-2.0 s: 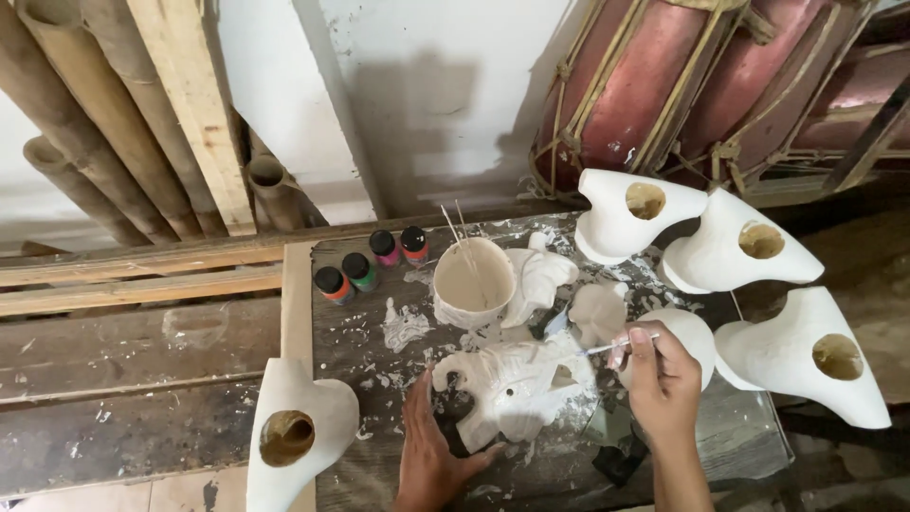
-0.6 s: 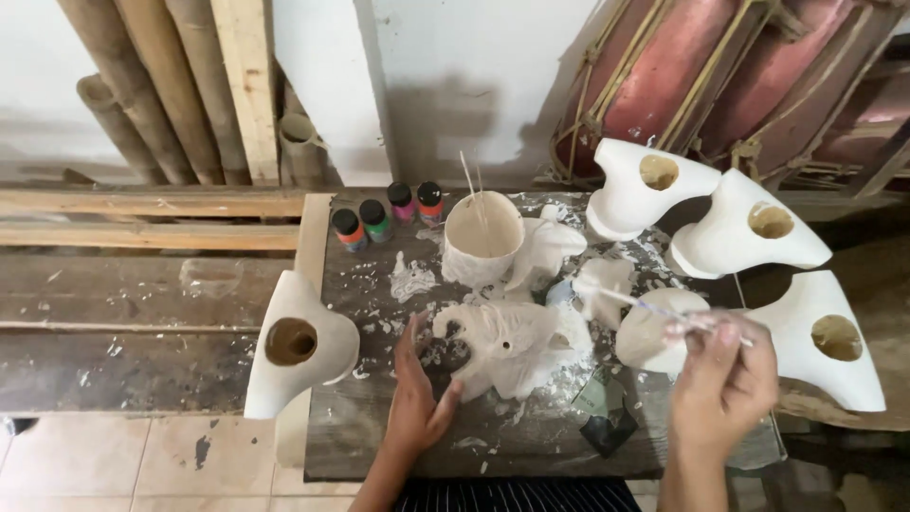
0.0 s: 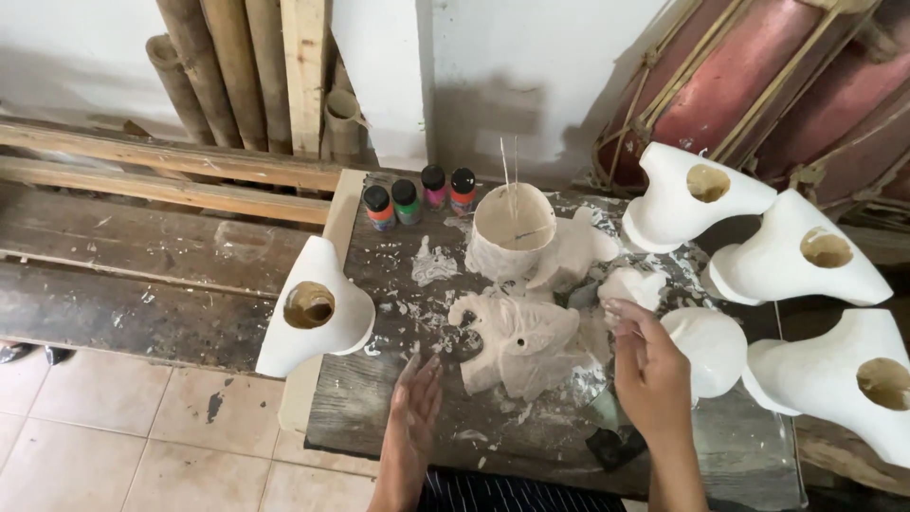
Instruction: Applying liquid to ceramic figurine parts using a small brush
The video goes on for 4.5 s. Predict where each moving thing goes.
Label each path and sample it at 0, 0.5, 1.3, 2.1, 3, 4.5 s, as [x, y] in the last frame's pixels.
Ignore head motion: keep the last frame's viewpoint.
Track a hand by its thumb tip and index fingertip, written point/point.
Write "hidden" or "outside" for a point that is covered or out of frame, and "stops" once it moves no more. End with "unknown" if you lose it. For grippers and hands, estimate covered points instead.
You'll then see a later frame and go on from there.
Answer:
ornate carved white figurine head: [519, 343] [515, 341] [490, 344] [434, 303] [416, 304] [417, 287]
left hand: [397, 391]/[416, 354] [405, 399]/[433, 363] [389, 416]/[407, 374] [389, 413]/[397, 366] [450, 410]/[431, 358] [467, 382]/[436, 332]
right hand: [620, 333]/[611, 305] [584, 337]/[575, 302] [562, 347]/[550, 281] [476, 272]/[436, 210] [401, 241]/[383, 238] [393, 240]/[390, 250]

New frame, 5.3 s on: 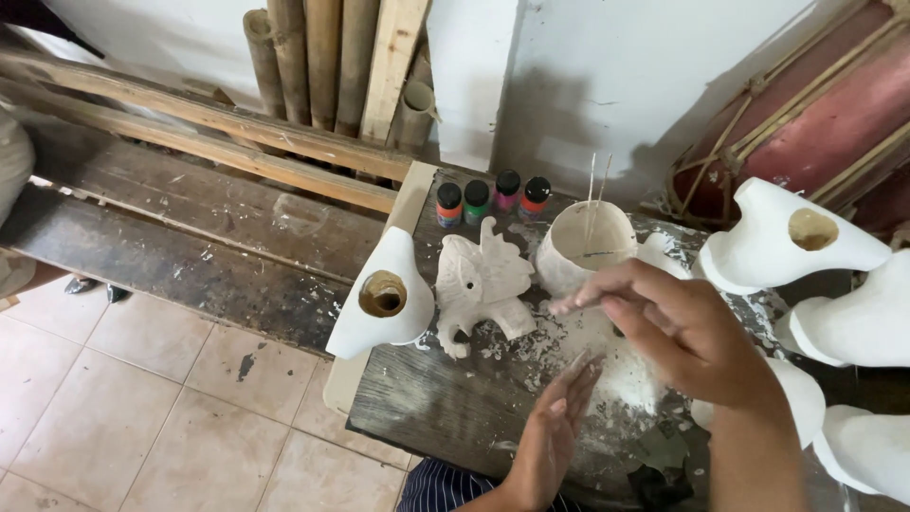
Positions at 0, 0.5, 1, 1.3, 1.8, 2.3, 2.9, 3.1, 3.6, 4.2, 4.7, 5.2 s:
white hollow figurine torso: [860, 321] [860, 321] [860, 321] [860, 321] [860, 321] [860, 321] [860, 321] [860, 321] [866, 314] [845, 312] [865, 311] outside
left hand: [561, 399]/[584, 353] [578, 400]/[614, 359] [626, 429]/[632, 363] [629, 429]/[632, 367] [604, 387]/[610, 369] [597, 393]/[590, 392] [566, 375]/[597, 366] [580, 381]/[602, 365] [597, 396]/[598, 371] [593, 395]/[599, 372] [592, 385]/[596, 359] [583, 379]/[593, 386]
right hand: [609, 308]/[577, 301] [701, 347]/[686, 364] [699, 354]/[677, 365] [701, 359]/[676, 367] [645, 371]/[635, 382] [622, 373]/[607, 375] [617, 378]/[615, 360] [652, 373]/[647, 355] outside [839, 331]/outside [853, 332]/outside outside

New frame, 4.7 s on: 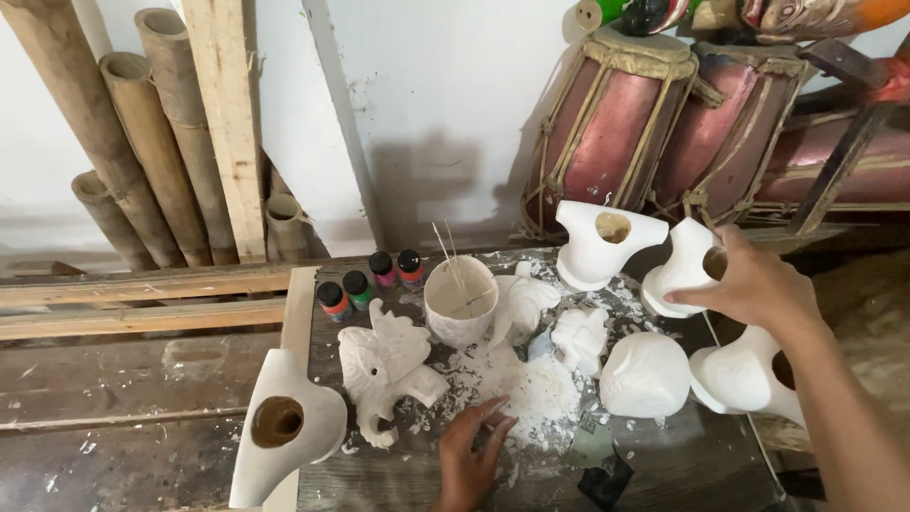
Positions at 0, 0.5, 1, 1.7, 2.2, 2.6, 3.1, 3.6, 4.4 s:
white hollow figurine torso: [691, 270] [791, 234] [574, 385] [508, 412] [518, 405] [507, 408] [520, 419] [520, 430] [523, 424]
left hand: [510, 421]/[505, 397] [500, 420]/[512, 422] [482, 439]/[481, 372] [541, 475]/[506, 391] [562, 468]/[530, 392] [547, 459]/[500, 378] [541, 463]/[486, 375] [488, 416]/[485, 396] [473, 398]/[456, 377]
right hand: [668, 299]/[721, 229] [767, 255]/[831, 235] [613, 414]/[578, 308] [506, 421]/[500, 357] [498, 433]/[483, 387] [506, 433]/[496, 390] [565, 389]/[548, 363] [567, 408]/[551, 374] [542, 419]/[548, 376]

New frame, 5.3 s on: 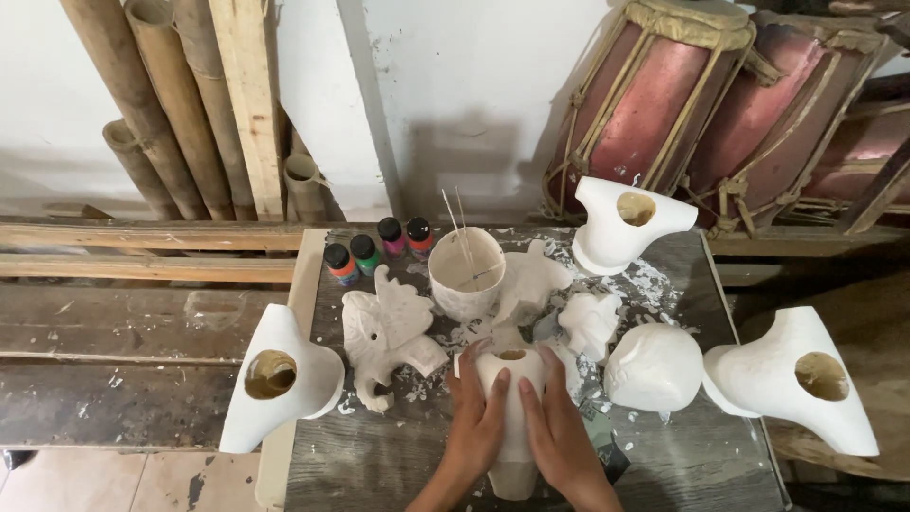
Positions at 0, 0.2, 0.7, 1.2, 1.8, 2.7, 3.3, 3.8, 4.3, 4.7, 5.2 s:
small thin paintbrush: [486, 270] [486, 270] [486, 270] [486, 270] [486, 270] [470, 259] [472, 251] [597, 351] [579, 353] [576, 386] [583, 356]
white hollow figurine torso: [512, 405] [512, 403] [511, 400] [507, 395] [512, 393] [515, 382] [501, 383] stops
left hand: [502, 372]/[488, 341] [507, 372]/[485, 339] [513, 384]/[483, 340] [519, 424]/[494, 356] [527, 421]/[503, 352] [540, 402]/[515, 346] [533, 414]/[476, 342] [542, 425]/[474, 342] stops
right hand: [526, 380]/[534, 344] [526, 375]/[535, 341] [527, 370]/[534, 339] [525, 367]/[527, 338] [541, 350]/[531, 342] [477, 260]/[491, 261] [485, 239]/[482, 246] [640, 339]/[629, 343] [617, 337]/[605, 344] [610, 365]/[597, 374] [623, 342]/[612, 351]

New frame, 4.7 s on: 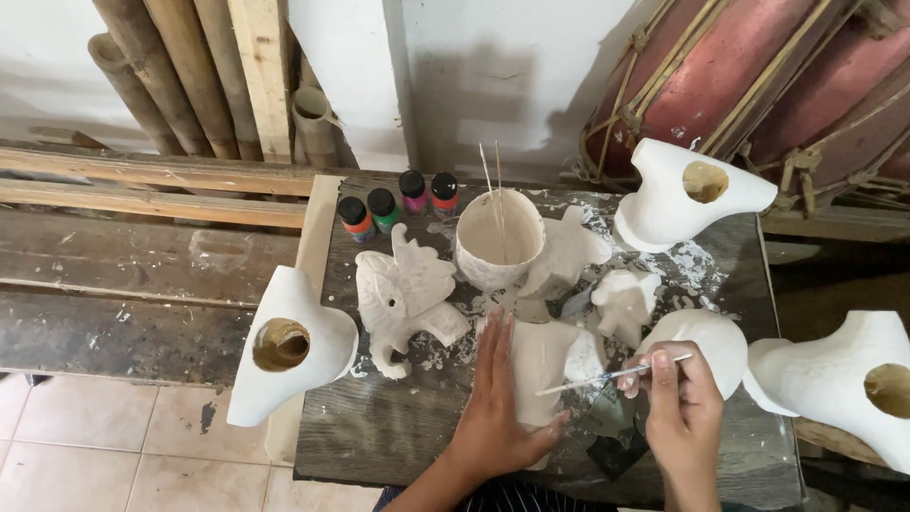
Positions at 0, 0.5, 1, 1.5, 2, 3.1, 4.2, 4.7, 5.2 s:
small thin paintbrush: [614, 375] [623, 343] [623, 345] [608, 380] [611, 324] [605, 323] [610, 330] [624, 333] [632, 342]
right hand: [657, 358]/[639, 365] [672, 333]/[657, 340] [673, 339]/[658, 341] [651, 362]/[632, 376] [660, 314]/[643, 324] [653, 314]/[635, 320] [649, 325]/[634, 331] [672, 330]/[659, 333] [683, 342]/[668, 343]

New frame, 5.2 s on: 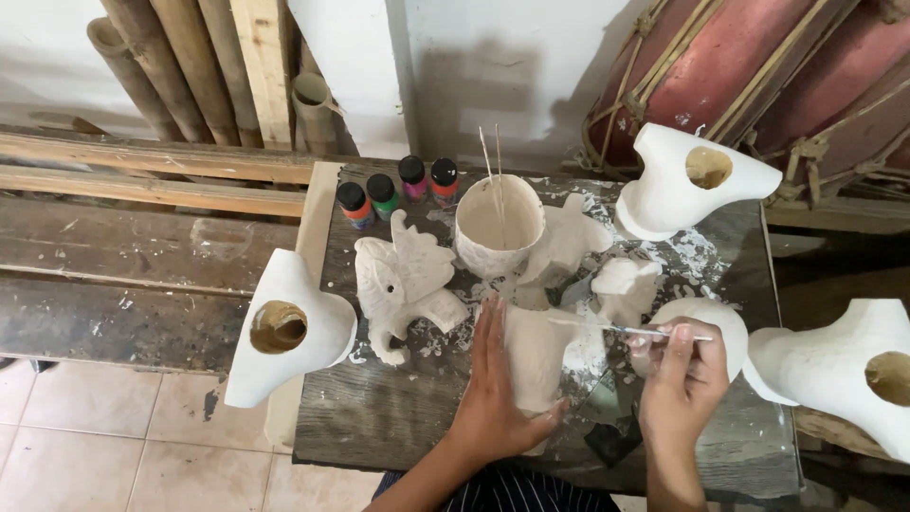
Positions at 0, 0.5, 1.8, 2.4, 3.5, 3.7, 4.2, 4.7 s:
small thin paintbrush: [631, 330] [625, 371] [547, 217] [485, 216] [598, 333] [589, 318] [605, 347] [601, 377]
left hand: [565, 402]/[500, 309] [565, 400]/[499, 307] [537, 423]/[479, 339] [536, 422]/[476, 334] [521, 418]/[484, 335] stops
right hand: [682, 330]/[667, 331] [679, 362]/[660, 366] [583, 205]/[571, 204] [480, 224]/[479, 226] [643, 321]/[626, 331] [634, 311]/[616, 315] [651, 339]/[633, 342] [647, 356]/[625, 369]

